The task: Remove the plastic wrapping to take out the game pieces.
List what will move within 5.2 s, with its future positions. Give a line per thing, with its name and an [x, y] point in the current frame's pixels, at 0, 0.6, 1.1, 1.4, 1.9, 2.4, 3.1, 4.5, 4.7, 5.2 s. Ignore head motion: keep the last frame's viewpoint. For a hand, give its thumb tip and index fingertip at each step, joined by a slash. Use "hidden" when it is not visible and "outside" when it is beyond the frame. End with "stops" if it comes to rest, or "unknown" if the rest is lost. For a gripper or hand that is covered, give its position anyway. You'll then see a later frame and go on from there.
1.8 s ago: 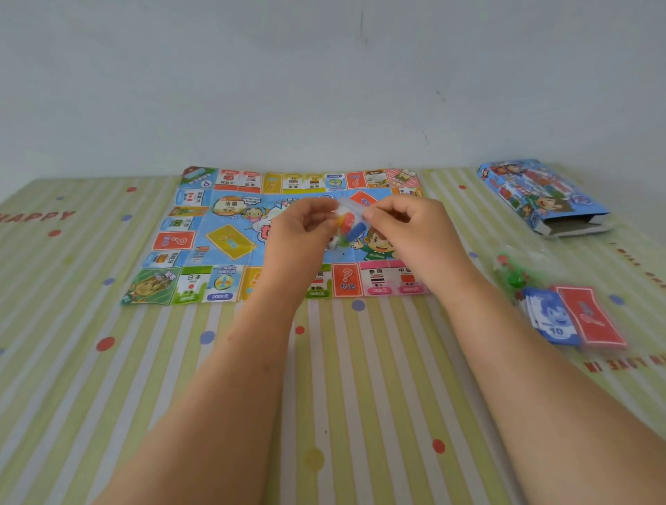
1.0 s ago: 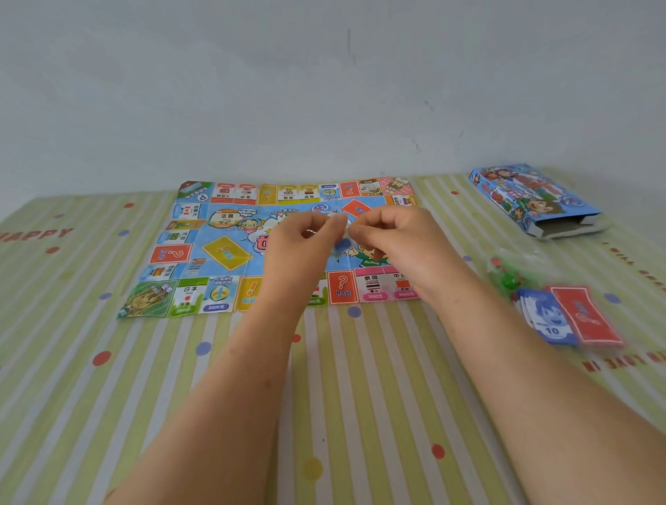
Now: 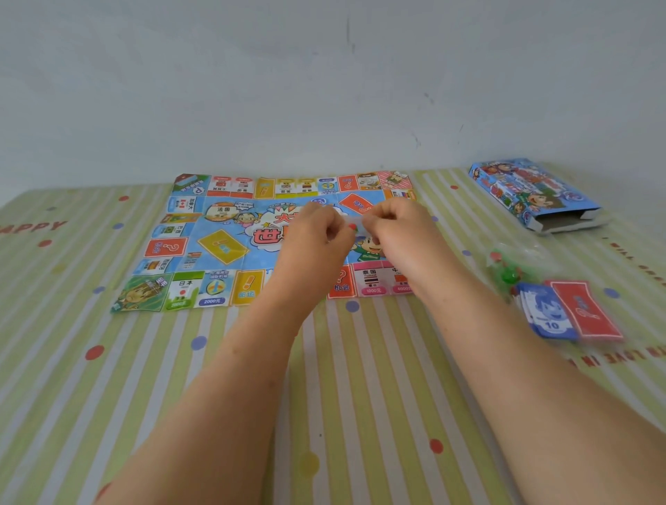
small clear plastic bag: [354, 224] [349, 212] [348, 221] [346, 219] [337, 222] [337, 225] [339, 218] [393, 223] [399, 225] [407, 228]
blue game pawn: hidden [349, 223] [351, 227] [351, 224] [348, 229] [357, 217] hidden [432, 262] [442, 263] [442, 263]
red game pawn: hidden [338, 223] [338, 219] [340, 217] [330, 218] hidden hidden hidden hidden [392, 225]
green game pawn: hidden hidden hidden hidden hidden [339, 237] hidden hidden hidden [400, 244]
yellow game pawn: hidden [330, 228] [327, 222] [325, 217] [317, 222] hidden hidden hidden hidden hidden
small white die: hidden hidden hidden hidden hidden [323, 242] [327, 247] [376, 250] [378, 249] hidden
left hand: [343, 222]/[336, 237] [330, 230]/[323, 199] [341, 224]/[348, 213] [344, 229]/[349, 209] [340, 230]/[338, 216] [338, 216]/[341, 220] [352, 221]/[351, 216] [394, 228]/[392, 217] [394, 241]/[388, 220] [395, 239]/[399, 226]
right hand: [366, 216]/[361, 221] [370, 203]/[376, 203] [363, 225]/[358, 215] [359, 227]/[352, 211] [352, 232]/[356, 221] [354, 225]/[363, 214] [353, 210]/[364, 220] [428, 271]/[438, 258] [436, 248]/[433, 244] [433, 225]/[421, 220]

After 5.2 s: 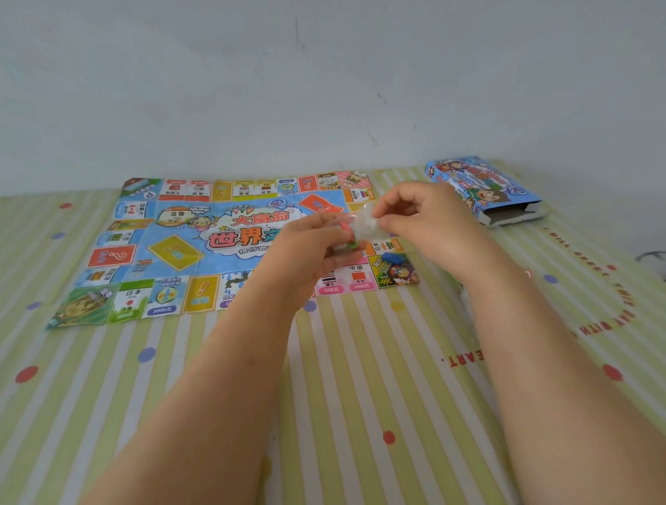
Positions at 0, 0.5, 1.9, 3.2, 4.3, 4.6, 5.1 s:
small clear plastic bag: [360, 226] [352, 232] [353, 223] [337, 217] [339, 218] [339, 218] [356, 219]
red game pawn: [346, 224] [349, 225] [355, 217] [382, 257] [380, 264] [383, 263] [390, 263]
green game pawn: [354, 243] [351, 242] hidden [343, 225] [345, 225] [346, 225] [362, 226]
left hand: [349, 238]/[353, 224] [344, 234]/[352, 225] [351, 229]/[355, 224] [333, 230]/[330, 228] [334, 233]/[331, 227] [334, 232]/[331, 228] [349, 225]/[345, 223]
right hand: [384, 222]/[372, 218] [371, 234]/[359, 224] [356, 222]/[353, 218] [385, 261]/[386, 258] [381, 260]/[383, 257] [385, 254]/[382, 251] [373, 215]/[362, 209]

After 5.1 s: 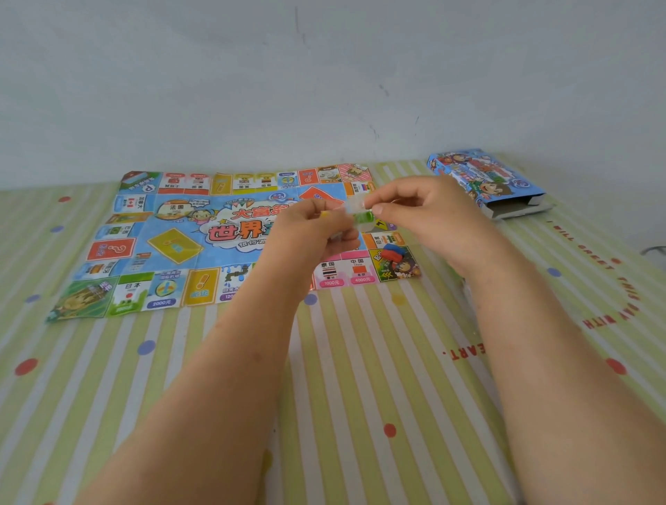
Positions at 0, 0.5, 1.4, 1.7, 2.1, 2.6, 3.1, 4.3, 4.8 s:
small clear plastic bag: [357, 210] [355, 208] [325, 211] [324, 212] [325, 212] [342, 212] [366, 201] [364, 207] [362, 212]
green game pawn: [363, 218] [360, 216] [381, 260] [383, 264] stops
yellow game pawn: hidden [327, 213] hidden hidden hidden hidden [338, 197] [357, 204] [363, 204]
left hand: [350, 218]/[346, 215] [348, 216]/[345, 213] [320, 223]/[318, 217] [321, 223]/[317, 216] [320, 224]/[319, 217] [336, 211]/[334, 210] [357, 204]/[353, 198] [350, 200]/[357, 210] [347, 204]/[363, 214]
right hand: [374, 207]/[363, 201] [371, 213]/[364, 205] [390, 267]/[378, 256] [403, 237]/[386, 236] [376, 259]/[375, 255] [392, 195]/[381, 195] [385, 204]/[378, 189] [370, 207]/[364, 192] [367, 210]/[361, 199]

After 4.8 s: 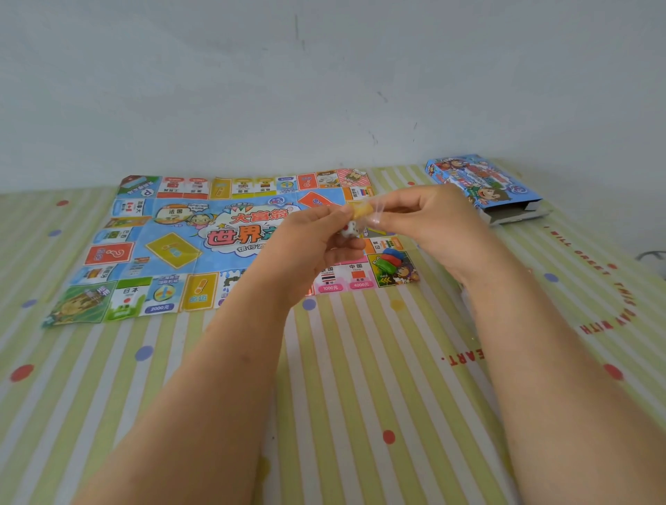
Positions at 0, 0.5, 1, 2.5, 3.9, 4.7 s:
small clear plastic bag: [361, 218] [351, 213] [336, 232] [334, 239] [321, 236] [321, 236]
yellow game pawn: [362, 209] [363, 204] [366, 201] [363, 244] [358, 242] hidden
small white die: [350, 228] [335, 224] [317, 228] [316, 235] hidden hidden
left hand: [346, 209]/[362, 219] [337, 204]/[346, 215] [330, 205]/[334, 207] [330, 211]/[328, 219] [312, 207]/[307, 215] [312, 209]/[309, 217]
right hand: [366, 216]/[360, 204] [373, 204]/[371, 194] [374, 205]/[370, 191] [369, 252]/[381, 256] [368, 231]/[346, 241] [368, 268]/[356, 269]

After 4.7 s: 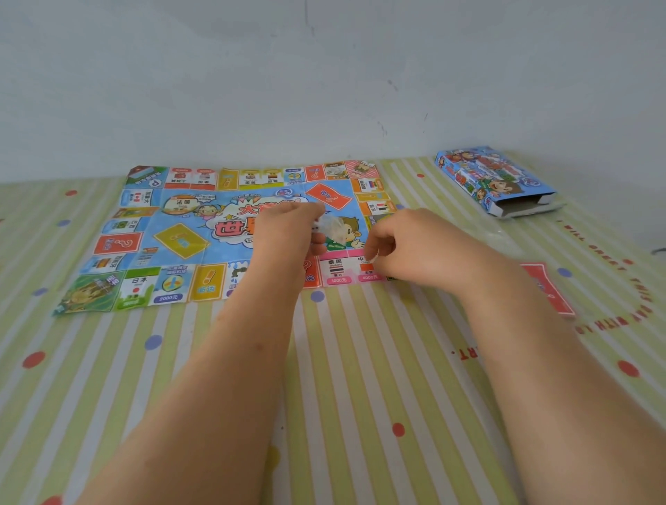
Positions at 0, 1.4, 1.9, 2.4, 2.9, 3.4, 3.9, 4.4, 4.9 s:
small clear plastic bag: [330, 227] [330, 227] [329, 226] [356, 194] [355, 198] [361, 206] [357, 209] [347, 201] [330, 201]
small white die: hidden [315, 224] [314, 222] [327, 212] [341, 202] [357, 211] [353, 214] [344, 204] [328, 204]
left hand: [321, 200]/[318, 208] [322, 201]/[315, 207] [319, 200]/[315, 206] [333, 194]/[332, 198] [331, 204]/[331, 194] [336, 209]/[340, 198] [343, 215]/[345, 207] [327, 201]/[324, 191] [319, 201]/[321, 193]
right hand: [378, 260]/[365, 261] [380, 262]/[392, 258] [413, 178]/[423, 202] [391, 192]/[375, 193] [386, 212]/[365, 205] [368, 216]/[352, 201] [353, 211]/[346, 196] [353, 203]/[348, 194] [328, 205]/[327, 197]

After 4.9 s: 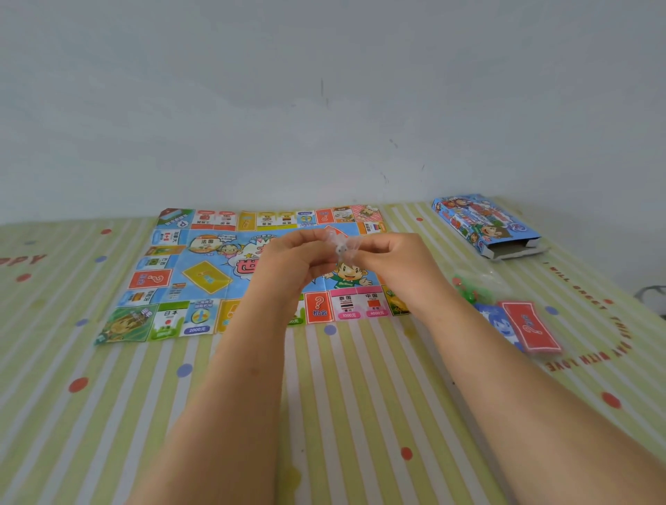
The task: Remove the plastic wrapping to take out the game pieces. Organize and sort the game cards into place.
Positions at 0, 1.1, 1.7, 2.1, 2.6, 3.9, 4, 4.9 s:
small clear plastic bag: [342, 246] [280, 232] [260, 240] [232, 238] [237, 237] [376, 252] [392, 257] [495, 269]
small white die: [341, 249] [282, 235] [269, 240] [282, 245] [286, 250] hidden hidden hidden
left hand: [333, 246]/[335, 239] [268, 236]/[270, 230] [248, 240]/[250, 237] [205, 249]/[203, 239] [213, 248]/[210, 238] [343, 246]/[353, 262] [358, 253]/[365, 262] [455, 296]/[462, 283]
right hand: [341, 250]/[340, 242] [277, 234]/[280, 225] [268, 239]/[271, 237] [277, 242]/[282, 241] [289, 241]/[293, 240] [401, 241]/[399, 260] [415, 246]/[412, 255] [516, 264]/[508, 268]

